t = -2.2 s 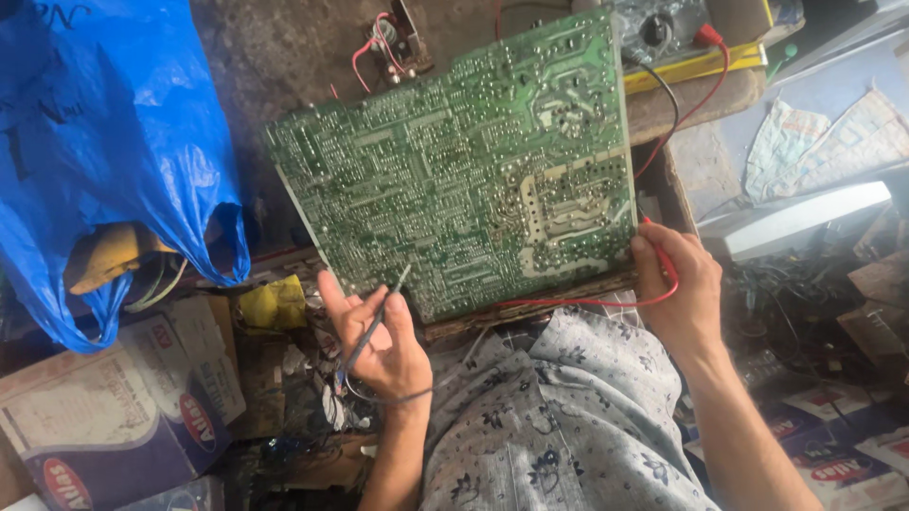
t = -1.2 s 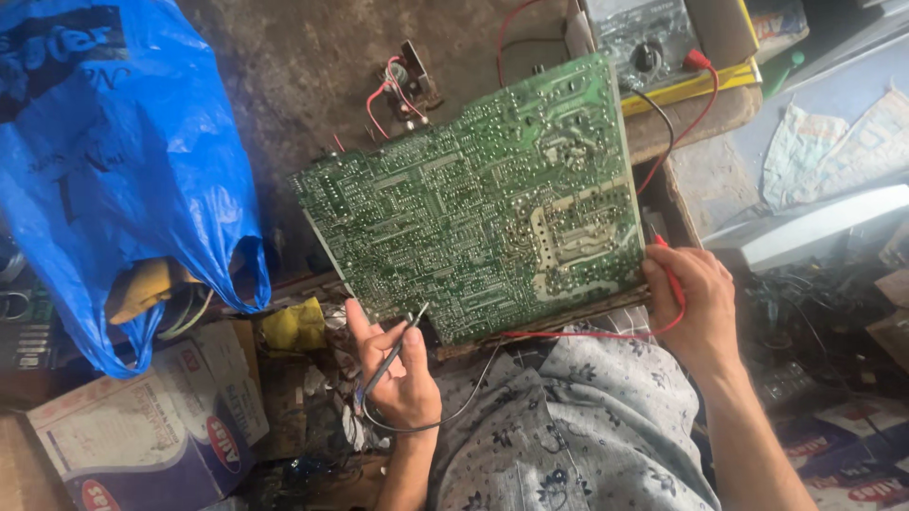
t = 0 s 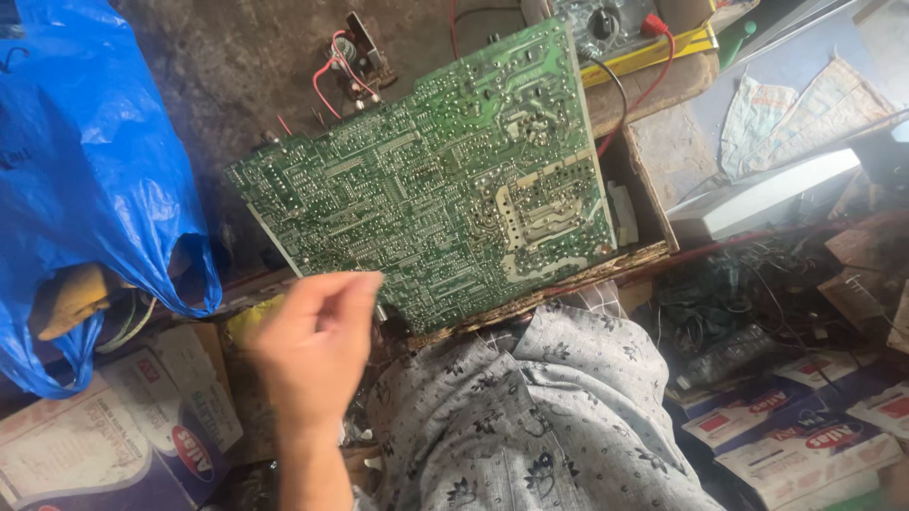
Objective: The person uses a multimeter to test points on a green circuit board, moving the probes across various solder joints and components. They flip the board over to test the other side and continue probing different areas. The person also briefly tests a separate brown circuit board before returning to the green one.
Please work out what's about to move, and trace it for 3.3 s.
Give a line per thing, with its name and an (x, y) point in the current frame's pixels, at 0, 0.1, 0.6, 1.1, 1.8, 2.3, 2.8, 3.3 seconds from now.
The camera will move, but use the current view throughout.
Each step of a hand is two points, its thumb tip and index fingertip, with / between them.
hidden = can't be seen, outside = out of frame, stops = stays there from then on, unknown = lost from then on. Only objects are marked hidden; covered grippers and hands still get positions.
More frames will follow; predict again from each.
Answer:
green and brown circuit board: (433, 185) (433, 185) (443, 189) (417, 168) (419, 209) (398, 165) (306, 143) (405, 201)
red multimeter probe: hidden hidden hidden hidden (647, 48) (805, 16) outside (673, 208)
black multimeter probe: hidden hidden hidden hidden (631, 102) (668, 84) (722, 59) (640, 241)
left hand: (368, 281)/(355, 280) (310, 284)/(298, 284) (524, 288)/(552, 261) (477, 317)/(496, 301) (246, 243)/(190, 203) (174, 249)/(115, 230) (71, 272)/(35, 301) (322, 315)/(305, 331)
right hand: (820, 205)/(818, 194) (801, 207)/(799, 195) (827, 157)/(826, 140) (812, 122)/(813, 100) (605, 74)/(598, 30) (677, 18)/outside (680, 22)/(679, 27) (636, 207)/(621, 199)

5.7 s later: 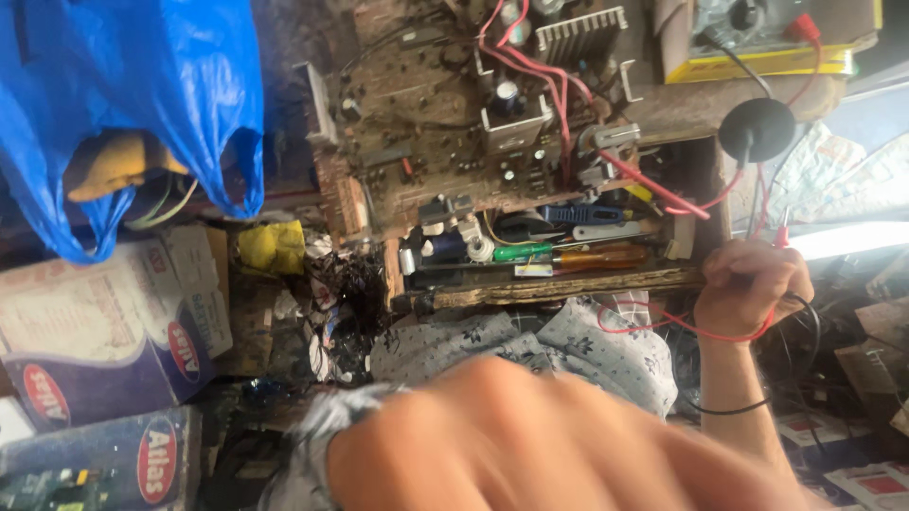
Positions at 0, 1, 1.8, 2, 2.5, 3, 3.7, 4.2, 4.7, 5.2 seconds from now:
green and brown circuit board: (469, 114) (469, 114) (469, 114) (469, 114) (469, 114) (469, 114) (469, 114) (469, 114) (419, 101) (406, 127)
red multimeter probe: (778, 255) (588, 279) (552, 236) (556, 240) (553, 229) (513, 232) (580, 369) (585, 344) (588, 354) (567, 353)
black multimeter probe: (760, 284) (533, 323) (461, 174) (471, 181) (461, 190) (428, 198) (425, 302) (554, 312) (555, 313) (533, 308)
left hand: outside (529, 305)/(524, 286) (475, 180)/(458, 155) (486, 188)/(470, 164) (481, 184)/(469, 175) (447, 203)/(415, 188) (462, 288)/(449, 260) (269, 246)/(271, 240) (265, 183)/(300, 176) (266, 234)/(277, 219)
right hand: (792, 272)/(742, 276) (527, 348)/(540, 275) (541, 231)/(551, 222) (549, 233)/(555, 224) (546, 224)/(550, 216) (510, 233)/(512, 219) (550, 327)/(547, 318) (558, 319)/(576, 311) (558, 319)/(572, 314) (541, 321)/(551, 312)

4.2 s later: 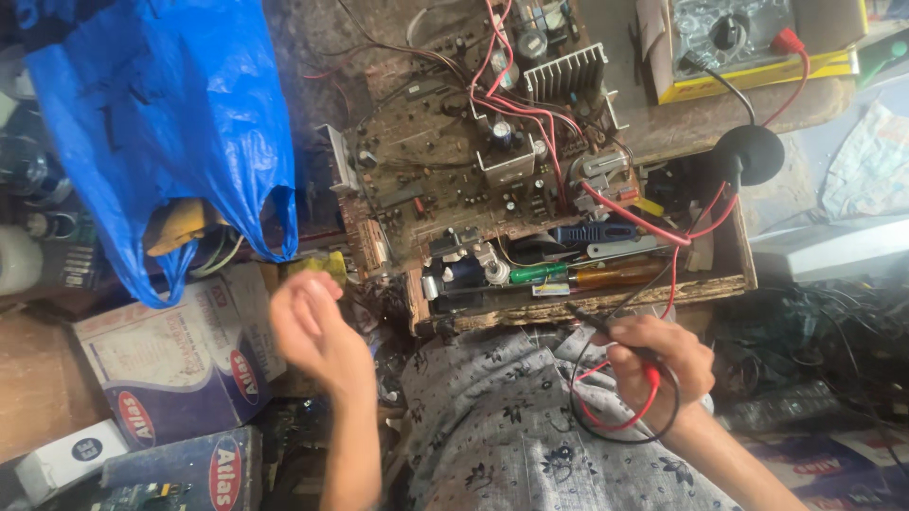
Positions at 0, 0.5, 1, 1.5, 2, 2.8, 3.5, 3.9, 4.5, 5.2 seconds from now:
green and brown circuit board: (469, 145) (451, 139) (433, 171) (362, 223) (285, 254) (295, 261) (278, 256) (278, 264) (268, 254) (254, 258)
red multimeter probe: (639, 362) (643, 372) (621, 371) (566, 359) (511, 316) (498, 355) (470, 358) (464, 361) (495, 390) (483, 378)
black multimeter probe: (604, 329) (605, 331) (581, 325) (533, 322) (481, 282) (460, 314) (458, 354) (451, 358) (480, 377) (434, 320)
left hand: (327, 278)/(328, 272) (321, 219)/(350, 209) (323, 266)/(332, 251) (278, 370)/(261, 323) (269, 429)/(218, 390) (296, 461)/(223, 426) (265, 459)/(202, 419) (273, 469)/(204, 428) (228, 452)/(172, 404) (238, 465)/(173, 427)
right hand: (609, 337)/(627, 328) (608, 336)/(623, 331) (590, 338)/(600, 329) (534, 331)/(538, 317) (490, 295)/(489, 274) (468, 325)/(469, 312) (447, 351)/(463, 341) (445, 358)/(452, 341) (462, 376)/(460, 362) (440, 340)/(440, 316)

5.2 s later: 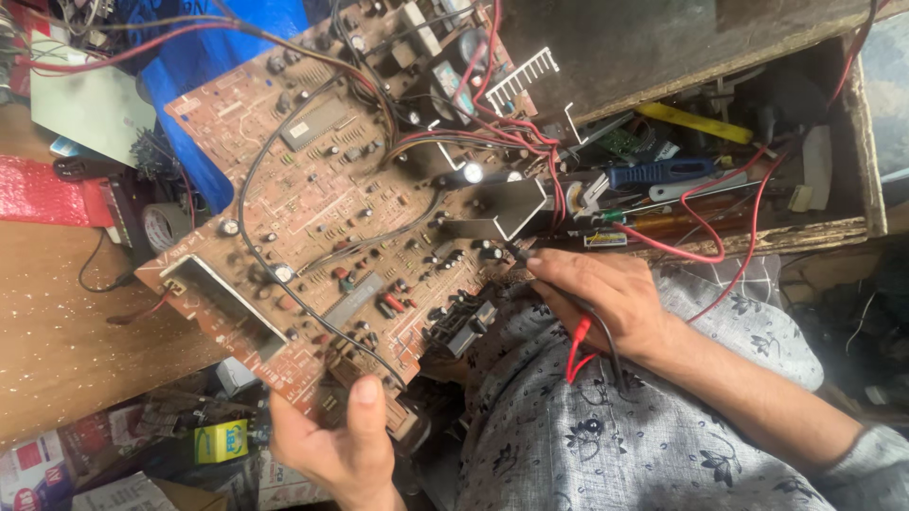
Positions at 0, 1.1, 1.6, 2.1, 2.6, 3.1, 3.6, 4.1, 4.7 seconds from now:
green and brown circuit board: (358, 210) (372, 204) (414, 182) (503, 140) (532, 72) (506, 60) stops
red multimeter probe: (584, 324) (623, 338) (670, 319) (706, 307) (780, 315) (723, 318) (774, 199) (718, 235) (695, 231)
black multimeter probe: (533, 264) (592, 299) (625, 270) (657, 238) (733, 248) (680, 283) (556, 165) (566, 152) (559, 154)
left hand: (364, 380)/(319, 347) (340, 362)/(312, 327) (376, 323)/(359, 295) (461, 288)/(476, 274) (566, 246)/(575, 254) (629, 260)/(648, 226) (585, 147)/(567, 126) (569, 151)/(572, 129) (553, 158)/(569, 130)
right hand: (540, 284)/(537, 261) (582, 292)/(577, 288) (640, 275)/(631, 265) (672, 265)/(664, 242) (740, 256)/(733, 238) (667, 283)/(691, 246) (827, 178)/(788, 192) (740, 230)/(722, 238) (715, 224)/(707, 210)

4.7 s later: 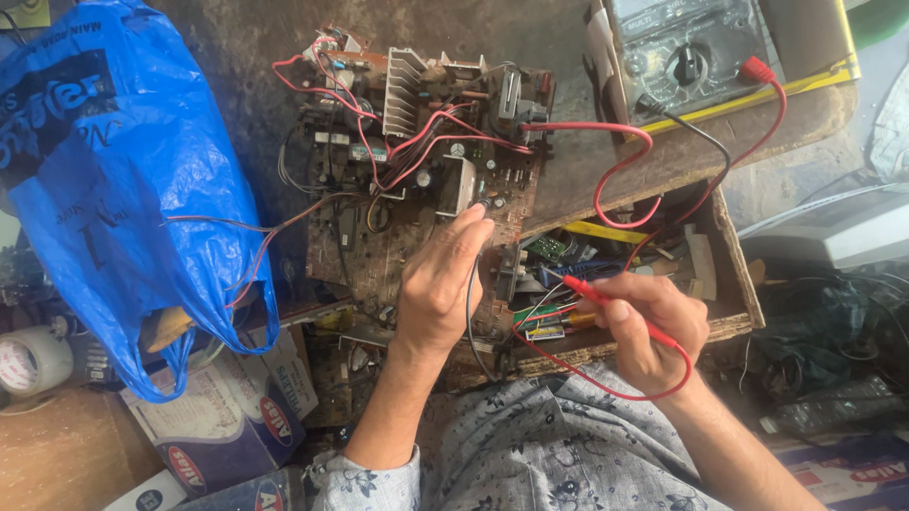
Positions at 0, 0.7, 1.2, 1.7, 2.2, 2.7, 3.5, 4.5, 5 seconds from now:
green and brown circuit board: (423, 194) (423, 194) (423, 194) (423, 194) (423, 194) (423, 194) (423, 194) (392, 141) (373, 122)
red multimeter probe: (599, 299) (575, 205) (583, 203) (582, 203) (577, 202) (578, 192) (621, 236) (516, 355) (513, 374)
black multimeter probe: (476, 238) (514, 237) (529, 235) (529, 234) (516, 239) (520, 229) (591, 283) (503, 358) (490, 377)
left hand: (470, 241)/(482, 218) (504, 242)/(516, 215) (518, 238)/(529, 215) (511, 248)/(530, 216) (502, 245)/(517, 217) (507, 239)/(521, 208) (572, 310)/(586, 284) (471, 196)/(466, 184) (449, 175)/(427, 132)
right hand: (614, 293)/(605, 280) (561, 207)/(565, 189) (567, 205)/(571, 188) (568, 205)/(569, 185) (562, 205)/(565, 186) (564, 197)/(566, 178) (612, 281)/(605, 244) (519, 385)/(504, 368) (491, 395)/(483, 381)

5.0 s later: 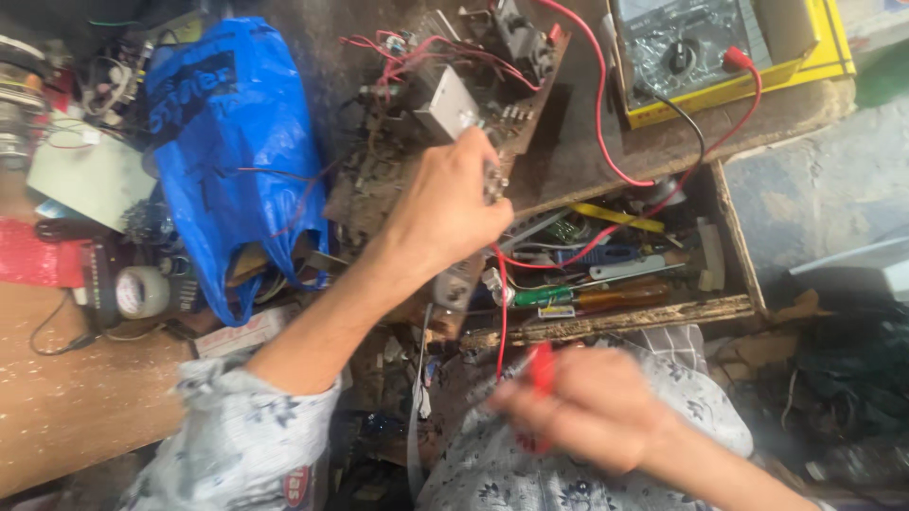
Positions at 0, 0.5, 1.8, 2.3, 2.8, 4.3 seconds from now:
green and brown circuit board: (440, 149) (457, 155) (424, 154) (409, 247) (323, 270) (352, 158)
red multimeter probe: (540, 380) outside (679, 272) (757, 279) (771, 254) (514, 198)
black multimeter probe: (518, 380) hidden (680, 298) (716, 292) (716, 256) (510, 224)
left hand: (500, 198)/(485, 160) (539, 209)/(524, 177) (447, 192)/(448, 140) (361, 347)/(358, 283) (278, 220)/(286, 163) (261, 90)/(284, 67)
right hand: (518, 398)/(512, 383) (772, 301)/(768, 288) (642, 283)/(657, 274) (708, 277)/(707, 269) (711, 263)/(720, 254) (487, 221)/(499, 216)

